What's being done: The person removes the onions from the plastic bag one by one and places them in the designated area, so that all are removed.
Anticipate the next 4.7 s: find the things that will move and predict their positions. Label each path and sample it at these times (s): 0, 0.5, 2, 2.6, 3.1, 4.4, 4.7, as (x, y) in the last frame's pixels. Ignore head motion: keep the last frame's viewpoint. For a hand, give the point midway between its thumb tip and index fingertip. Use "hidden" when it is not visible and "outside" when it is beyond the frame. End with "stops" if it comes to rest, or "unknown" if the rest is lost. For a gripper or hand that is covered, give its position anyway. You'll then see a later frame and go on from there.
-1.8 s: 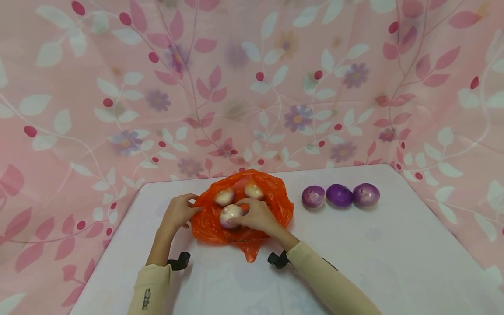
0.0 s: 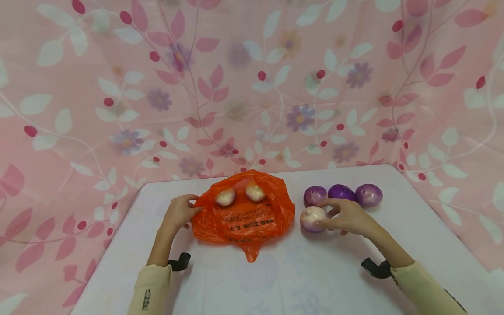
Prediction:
white and pale purple onion: (313, 220) (324, 223) stops
purple and white onion: (225, 197) (225, 197) (225, 197) (228, 201) (264, 215) (255, 217) (255, 217)
left hand: (199, 205) (200, 206) (197, 201) (196, 191) (192, 181) (203, 194) (203, 195)
right hand: (316, 216) (325, 219) (316, 204) (317, 200) (317, 199) (313, 198) (304, 200)

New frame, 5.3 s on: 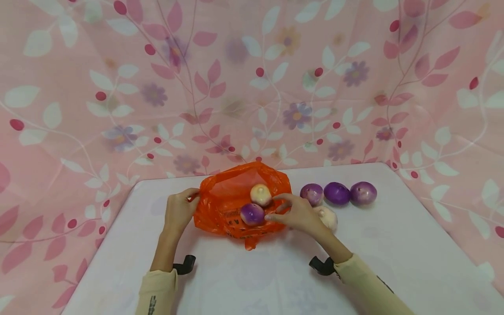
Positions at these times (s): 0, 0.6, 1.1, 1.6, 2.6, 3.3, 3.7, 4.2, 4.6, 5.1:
purple and white onion: (252, 214) (251, 215) (251, 215) (249, 215) (261, 212) (289, 207) (310, 204) (338, 203) (351, 206) (353, 213)
right hand: (268, 210) (256, 212) (251, 214) (247, 213) (260, 212) (291, 207) (314, 204) (343, 203) (355, 205) (357, 212)

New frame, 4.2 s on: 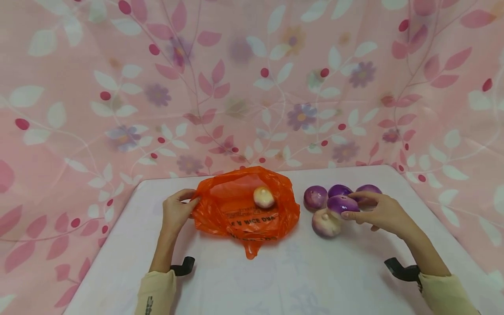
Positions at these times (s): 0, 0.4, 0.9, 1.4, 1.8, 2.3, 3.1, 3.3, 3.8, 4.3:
purple and white onion: (343, 207) (356, 210) (358, 217) (356, 219) stops
cream onion with purple base: (264, 198) (264, 198) (264, 198) (264, 198) (264, 198) (264, 198) (264, 198) (264, 201) (270, 221) (274, 220)
left hand: (196, 195) (197, 196) (196, 195) (196, 196) (196, 196) (196, 196) (196, 192) (196, 187) stops
right hand: (347, 206) (360, 208) (362, 216) (359, 217) (360, 214) (353, 205) (340, 200) (341, 198) (341, 197) (334, 199)

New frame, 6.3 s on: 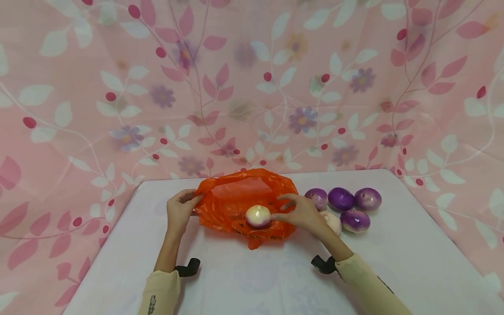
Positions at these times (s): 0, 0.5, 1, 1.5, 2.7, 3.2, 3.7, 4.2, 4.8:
cream onion with purple base: (257, 216) (257, 216) (257, 217) (256, 218) (282, 214) (310, 208) (347, 206) (370, 207) (386, 214)
right hand: (273, 209) (263, 211) (255, 215) (254, 216) (282, 212) (313, 207) (351, 202) (377, 204) (392, 211)

